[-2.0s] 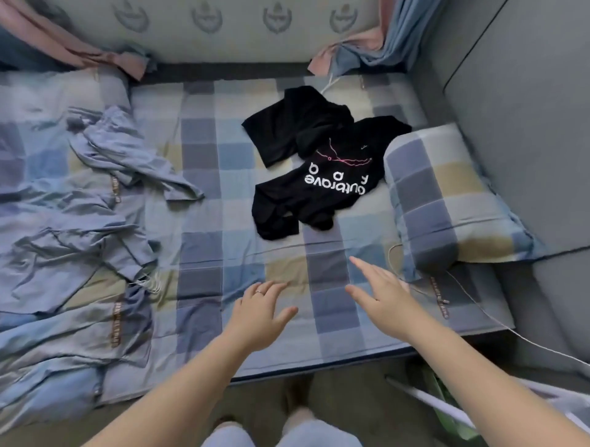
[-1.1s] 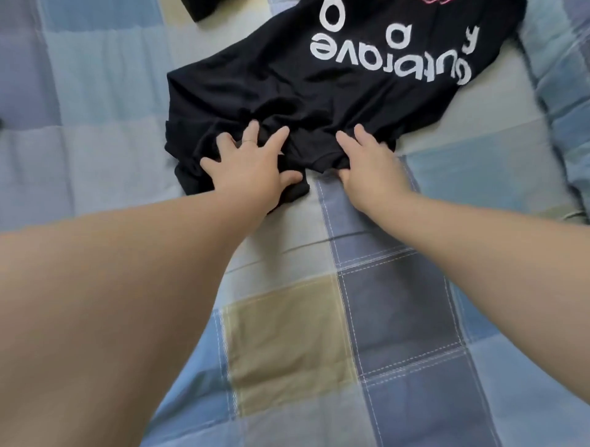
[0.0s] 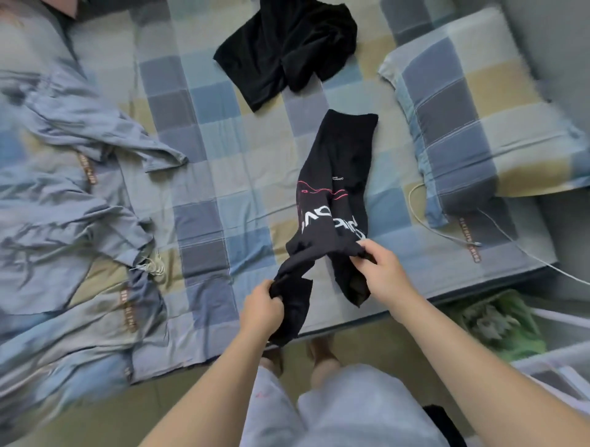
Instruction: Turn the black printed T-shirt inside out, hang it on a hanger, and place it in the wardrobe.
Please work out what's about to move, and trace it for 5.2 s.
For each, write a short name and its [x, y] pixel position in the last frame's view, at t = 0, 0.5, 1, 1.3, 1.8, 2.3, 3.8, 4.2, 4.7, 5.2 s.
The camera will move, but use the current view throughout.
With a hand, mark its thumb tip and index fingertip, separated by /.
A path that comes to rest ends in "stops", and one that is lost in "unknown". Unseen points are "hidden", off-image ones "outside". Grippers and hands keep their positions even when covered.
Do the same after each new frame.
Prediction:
black printed T-shirt: [330, 217] [397, 250] [454, 184] [452, 188] [413, 261] [455, 239] [374, 310] [399, 285] [439, 252] [400, 351]
left hand: [272, 298]/[280, 291] [355, 238]/[370, 231] outside unknown
right hand: [354, 256]/[345, 258] [463, 167]/[424, 163] unknown

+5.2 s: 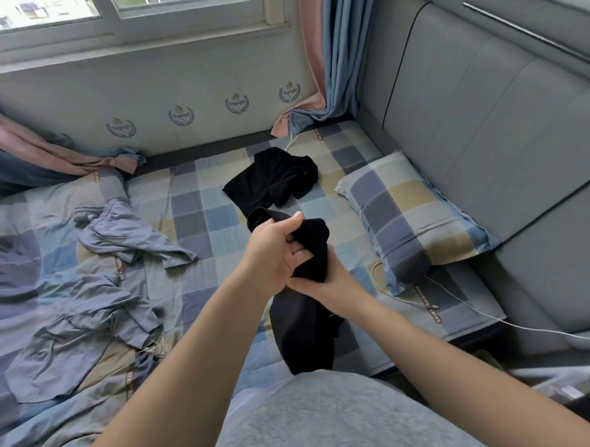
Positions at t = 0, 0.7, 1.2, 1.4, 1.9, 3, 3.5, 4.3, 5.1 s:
black printed T-shirt: [302, 300] [310, 277] [324, 285] [326, 267] [302, 292] [326, 282] [292, 289] [332, 305] [312, 300]
left hand: [304, 218]/[309, 223] [261, 195]/[269, 199] [339, 271]/[330, 252] [343, 275]/[337, 256] [286, 228]/[301, 225] [309, 266]/[315, 261] [268, 222]/[273, 227] [327, 278]/[324, 253] [279, 260]/[270, 255]
right hand: [288, 280]/[298, 247] [371, 294]/[375, 304] [361, 218]/[353, 223] [347, 196]/[338, 202] [333, 242]/[332, 236] [335, 215]/[328, 212] [306, 316]/[307, 286] [317, 239]/[318, 242] [368, 259]/[351, 254]

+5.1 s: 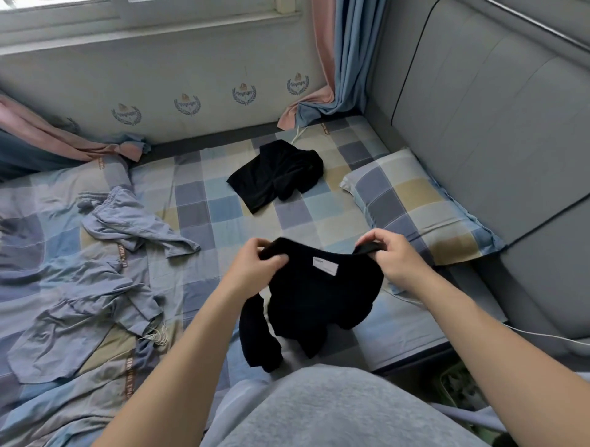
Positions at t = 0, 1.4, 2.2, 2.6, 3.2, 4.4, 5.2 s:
black printed T-shirt: [315, 295] [307, 336] outside outside hidden hidden hidden
left hand: [284, 253]/[274, 248] [234, 352]/[251, 351] outside outside unknown
right hand: [374, 256]/[357, 251] [378, 319]/[369, 314] outside outside unknown

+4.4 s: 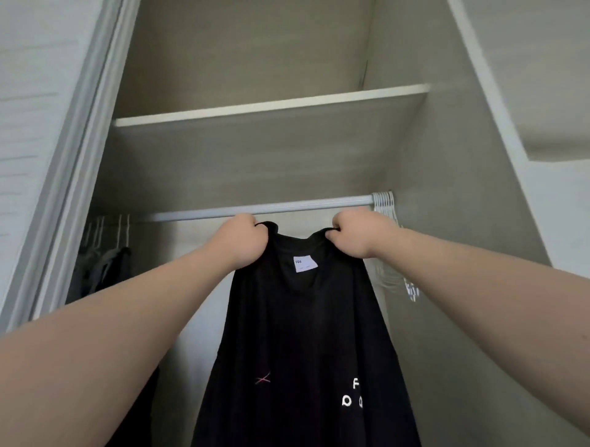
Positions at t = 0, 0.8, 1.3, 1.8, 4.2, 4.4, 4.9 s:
black printed T-shirt: [304, 346] [294, 333] [255, 342] [52, 354] hidden hidden hidden
white wire hanger: hidden hidden [319, 225] [225, 174] hidden hidden hidden
left hand: [254, 226]/[253, 237] [288, 221]/[285, 231] [241, 212]/[238, 222] [46, 82]/[44, 103] unknown
right hand: [328, 228]/[342, 237] [404, 228]/[394, 223] [352, 220]/[349, 225] [271, 214]/[264, 212] unknown

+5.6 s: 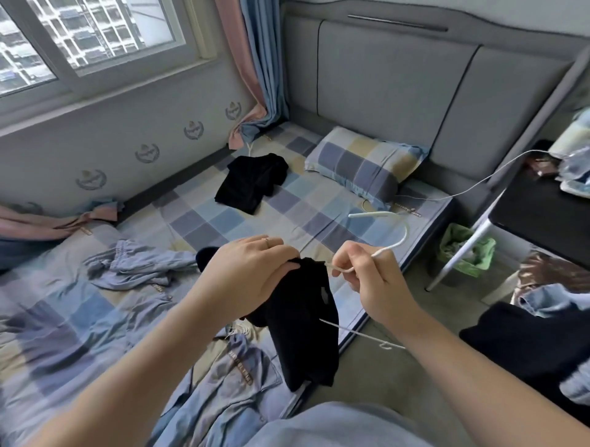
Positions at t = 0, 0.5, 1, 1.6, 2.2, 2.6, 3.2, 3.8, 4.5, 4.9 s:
black printed T-shirt: [297, 318] [301, 347] [298, 343] [285, 338] [296, 347] [324, 351] [330, 333] [325, 336] [339, 353] [332, 349]
white wire hanger: [332, 286] [321, 263] [314, 258] [292, 273] [312, 286] [343, 279] [364, 274] [360, 278] [360, 291] [351, 285]
left hand: [294, 258]/[296, 261] [299, 264]/[296, 283] [291, 265]/[295, 280] [259, 276]/[268, 282] [291, 298]/[300, 298] [245, 278]/[258, 273] [246, 281]/[257, 276] [253, 267]/[265, 277] [283, 293]/[287, 301] [276, 284]/[289, 282]
right hand: [348, 245]/[338, 278] [372, 257]/[365, 255] [317, 309]/[319, 312] [355, 325]/[353, 315] [321, 290]/[326, 298] [340, 266]/[346, 286] [372, 259]/[402, 285] [364, 264]/[392, 291] [363, 277]/[381, 300] [351, 272]/[373, 296]

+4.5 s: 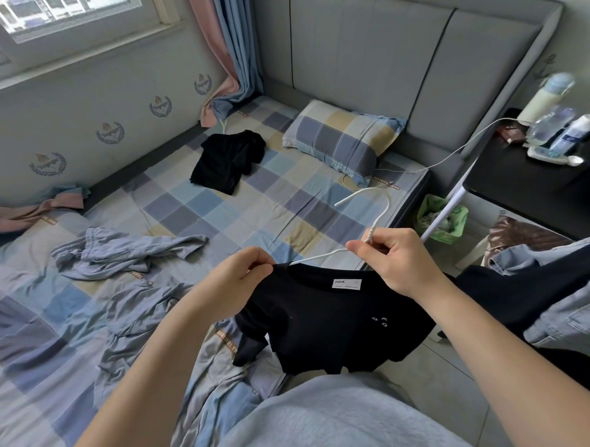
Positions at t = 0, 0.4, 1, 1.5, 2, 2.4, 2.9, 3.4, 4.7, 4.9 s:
black printed T-shirt: [327, 318] [321, 315] [289, 294] [293, 291] [330, 301] [439, 368] outside hidden hidden hidden
white wire hanger: [346, 256] [336, 251] [280, 228] [284, 226] [352, 247] [504, 326] outside hidden hidden hidden
left hand: [268, 265]/[273, 273] [261, 257]/[274, 254] [193, 245]/[209, 240] [199, 246]/[215, 240] [266, 232]/[286, 229] [401, 271]/[414, 277] outside outside unknown
right hand: [348, 242]/[366, 263] [336, 238]/[359, 260] [388, 250]/[388, 250] [383, 272]/[395, 266] [419, 278]/[423, 303] [556, 411]/[584, 439] outside unknown

